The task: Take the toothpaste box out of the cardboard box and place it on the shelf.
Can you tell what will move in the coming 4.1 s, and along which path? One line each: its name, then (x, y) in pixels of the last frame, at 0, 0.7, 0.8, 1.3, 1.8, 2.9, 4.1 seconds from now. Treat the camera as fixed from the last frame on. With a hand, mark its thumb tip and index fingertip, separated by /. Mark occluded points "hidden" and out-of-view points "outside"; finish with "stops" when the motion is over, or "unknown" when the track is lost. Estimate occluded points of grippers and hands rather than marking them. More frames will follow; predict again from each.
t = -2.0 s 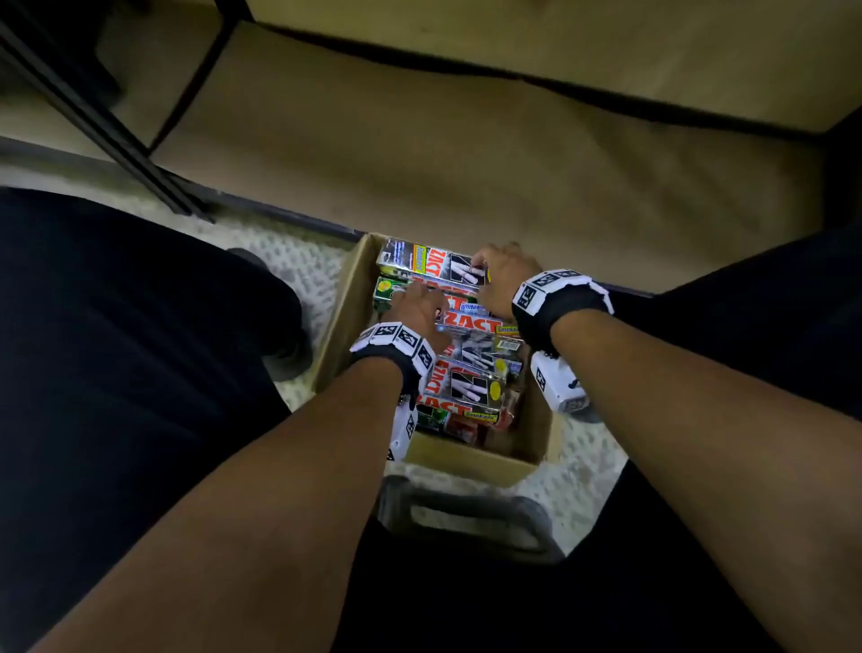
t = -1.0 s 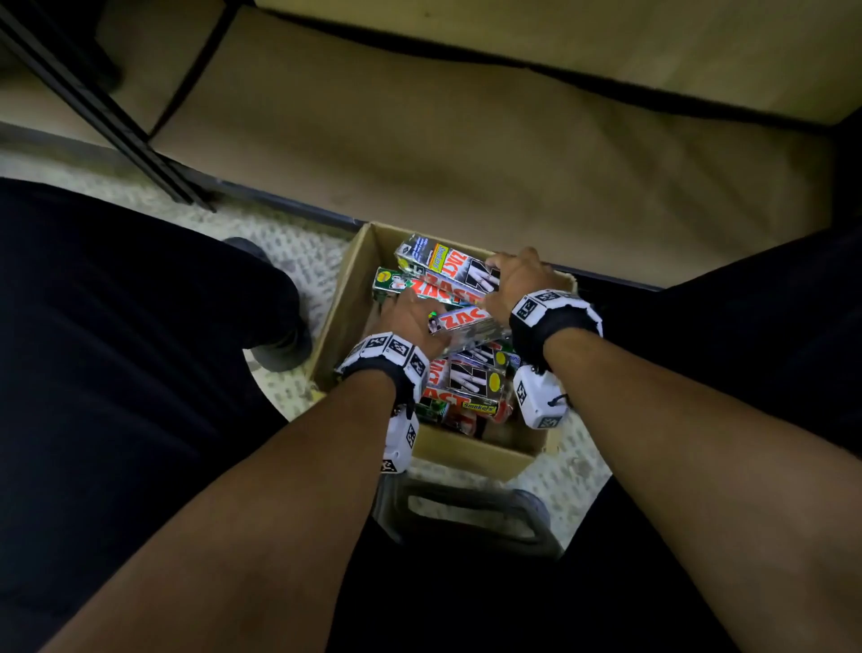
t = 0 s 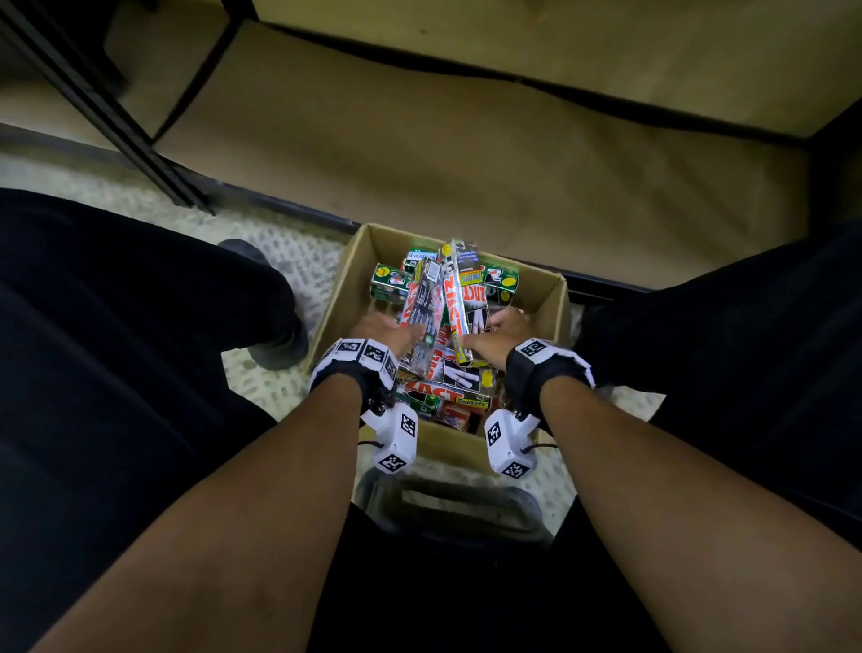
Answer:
silver Zact toothpaste box: (465, 299) (464, 299) (465, 298) (479, 280) (531, 197) outside outside
silver Zact toothpaste box: (423, 316) (422, 318) (425, 318) (435, 301) (459, 215) outside outside
left hand: (420, 327)/(401, 334) (431, 303)/(407, 305) (437, 303)/(411, 308) (452, 287)/(417, 286) (498, 193)/(432, 192) outside outside
right hand: (456, 335)/(490, 321) (453, 310)/(474, 291) (453, 311)/(475, 293) (480, 300)/(488, 288) (524, 227)/(551, 220) outside outside

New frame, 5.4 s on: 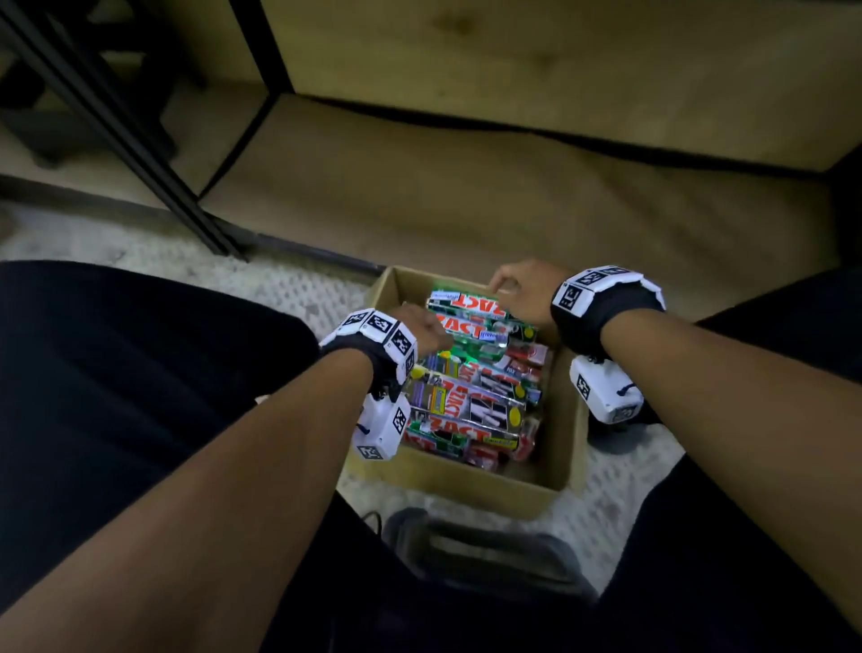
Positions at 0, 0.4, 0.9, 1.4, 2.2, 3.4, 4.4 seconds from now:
silver and black Zact toothpaste box: (471, 374) (471, 374) (454, 376) (458, 367) (439, 371) (451, 362) (457, 286)
green Zact toothpaste box: (465, 331) (465, 331) (441, 324) (457, 317) (496, 355) (490, 341) (551, 278)
left hand: (454, 344)/(444, 352) (439, 380)/(435, 347) (444, 385)/(431, 354) (440, 382)/(422, 348) (450, 364)/(415, 380) (462, 348)/(435, 352) (480, 280)/(432, 264)
right hand: (497, 296)/(488, 292) (474, 348)/(466, 321) (478, 357)/(471, 328) (488, 352)/(484, 327) (486, 370)/(498, 372) (482, 344)/(481, 346) (537, 282)/(537, 292)

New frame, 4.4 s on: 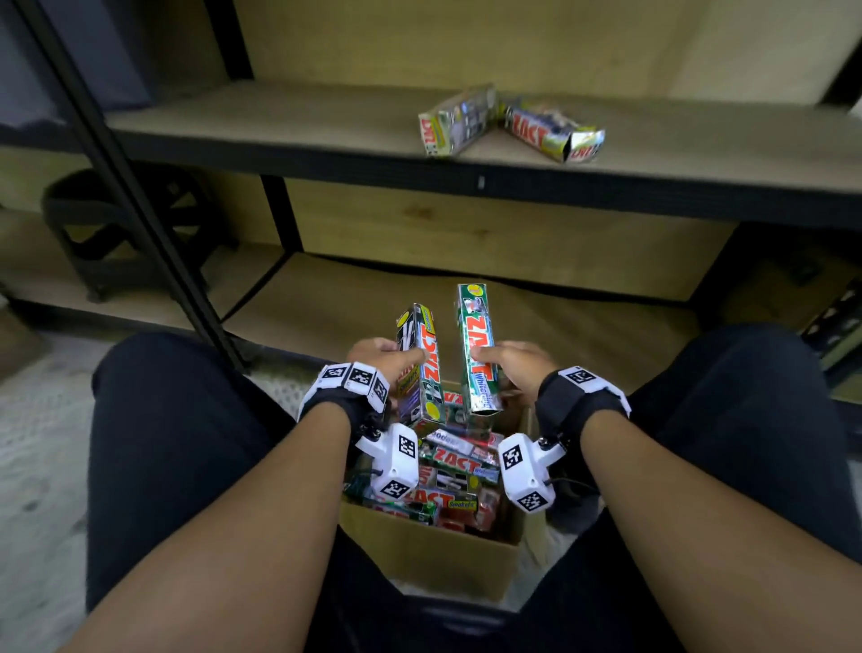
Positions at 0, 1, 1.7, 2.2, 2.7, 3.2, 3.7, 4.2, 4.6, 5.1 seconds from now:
silver and black Zact toothpaste box: (420, 364) (431, 61) (418, 96) (412, 100) (400, 103) stops
green Zact toothpaste box: (477, 346) (537, 103) (492, 111) stops
green Zact toothpaste box: (446, 399) (446, 399) (446, 399) (446, 399) (446, 399) (446, 399) (446, 399) (446, 399) (438, 397) (436, 416)
left hand: (433, 349)/(403, 346) (447, 28)/outside (426, 78)/(417, 75) (423, 85)/(414, 95) (432, 82)/(412, 106) (457, 142)/(445, 165) (441, 293)/(427, 310) (415, 389)/(408, 400) (430, 460)/(428, 451) (421, 491)/(433, 471)
right hand: (469, 351)/(472, 360) (531, 85)/(532, 94) (478, 84)/(495, 110) (487, 87)/(480, 86) (501, 74)/(499, 86) (499, 157)/(500, 169) (466, 288)/(461, 296) (456, 375)/(454, 384) (465, 411)/(458, 393) (466, 436)/(470, 411)

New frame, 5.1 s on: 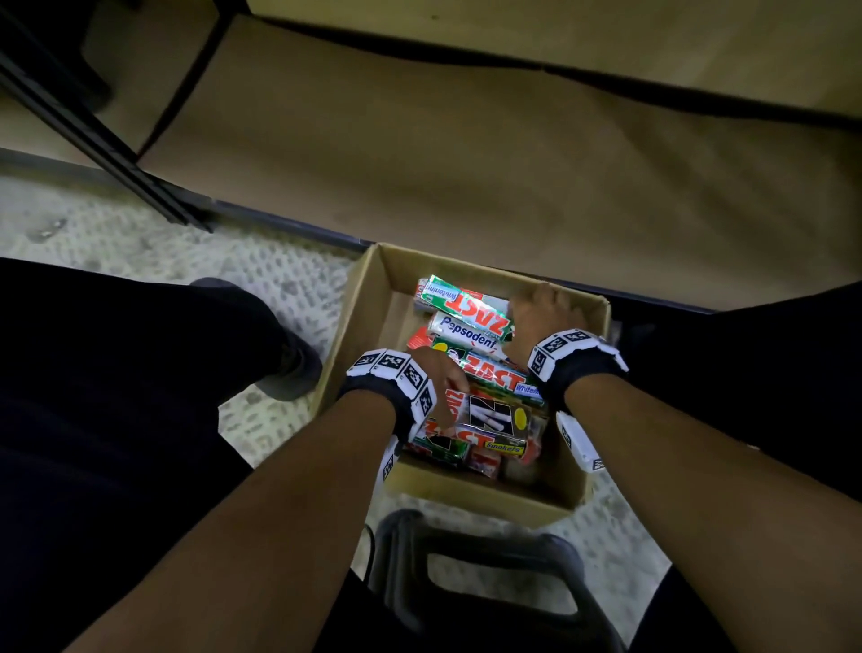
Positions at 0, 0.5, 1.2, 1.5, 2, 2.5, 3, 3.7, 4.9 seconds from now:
black Zact Smokers toothpaste box: (478, 420) (455, 390) (444, 353) (448, 354) (451, 342) (467, 304) (619, 120) hidden hidden
green Zact toothpaste box: (467, 308) (476, 309) (499, 351) (494, 349) (498, 340) (522, 298) (752, 82) hidden outside
left hand: (449, 432)/(463, 394) (449, 402)/(435, 371) (462, 347)/(416, 329) (470, 346)/(429, 330) (470, 335)/(427, 316) (488, 290)/(435, 275) (708, 73)/(537, 77) unknown
right hand: (510, 348)/(516, 310) (499, 350)/(519, 345) (493, 350)/(504, 341) (490, 348)/(493, 329) (491, 342)/(494, 326) (522, 306)/(527, 279) (802, 87)/(764, 54) unknown

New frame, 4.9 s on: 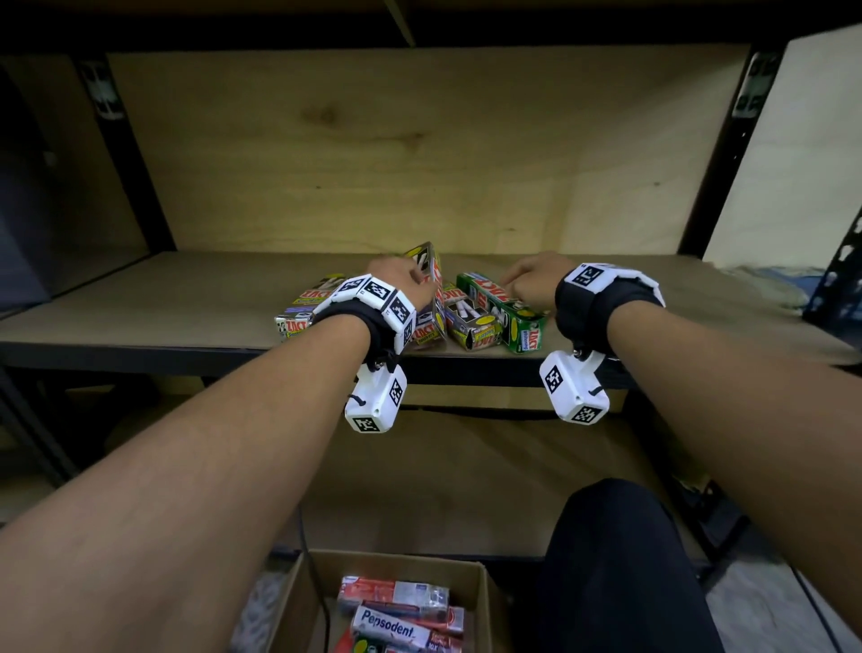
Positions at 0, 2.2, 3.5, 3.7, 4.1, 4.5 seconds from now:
red and white Pepsodent toothpaste box: hidden outside outside (330, 645) (349, 633) (363, 629)
green Zact toothpaste box: hidden outside (427, 624) (430, 624) (421, 636) (405, 636)
left hand: (433, 278)/(425, 288) outside outside outside outside (374, 628)/(365, 650)
right hand: (515, 284)/(511, 292) outside/(408, 651) (424, 640)/(437, 635) (420, 646)/(436, 636) (408, 648)/(418, 648) (398, 632)/(412, 622)

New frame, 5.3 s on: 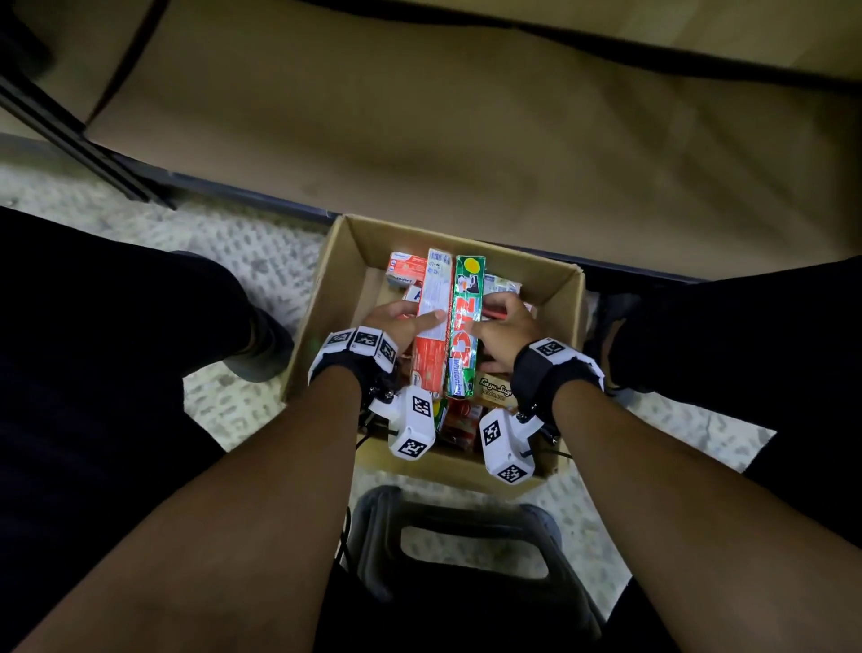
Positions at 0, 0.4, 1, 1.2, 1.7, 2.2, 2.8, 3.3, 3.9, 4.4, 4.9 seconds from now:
red and white Pepsodent toothpaste box: (432, 323) (433, 313) (452, 262) (484, 196) hidden hidden outside hidden hidden hidden hidden
green Zact toothpaste box: (466, 326) (470, 319) (525, 276) (594, 216) hidden hidden hidden hidden hidden hidden hidden
left hand: (445, 312)/(432, 314) (450, 307)/(435, 303) (488, 247)/(439, 225) (541, 168)/(455, 135) unknown
right hand: (464, 322)/(475, 304) (474, 318)/(487, 295) (536, 279)/(559, 231) (611, 211)/(646, 147) unknown

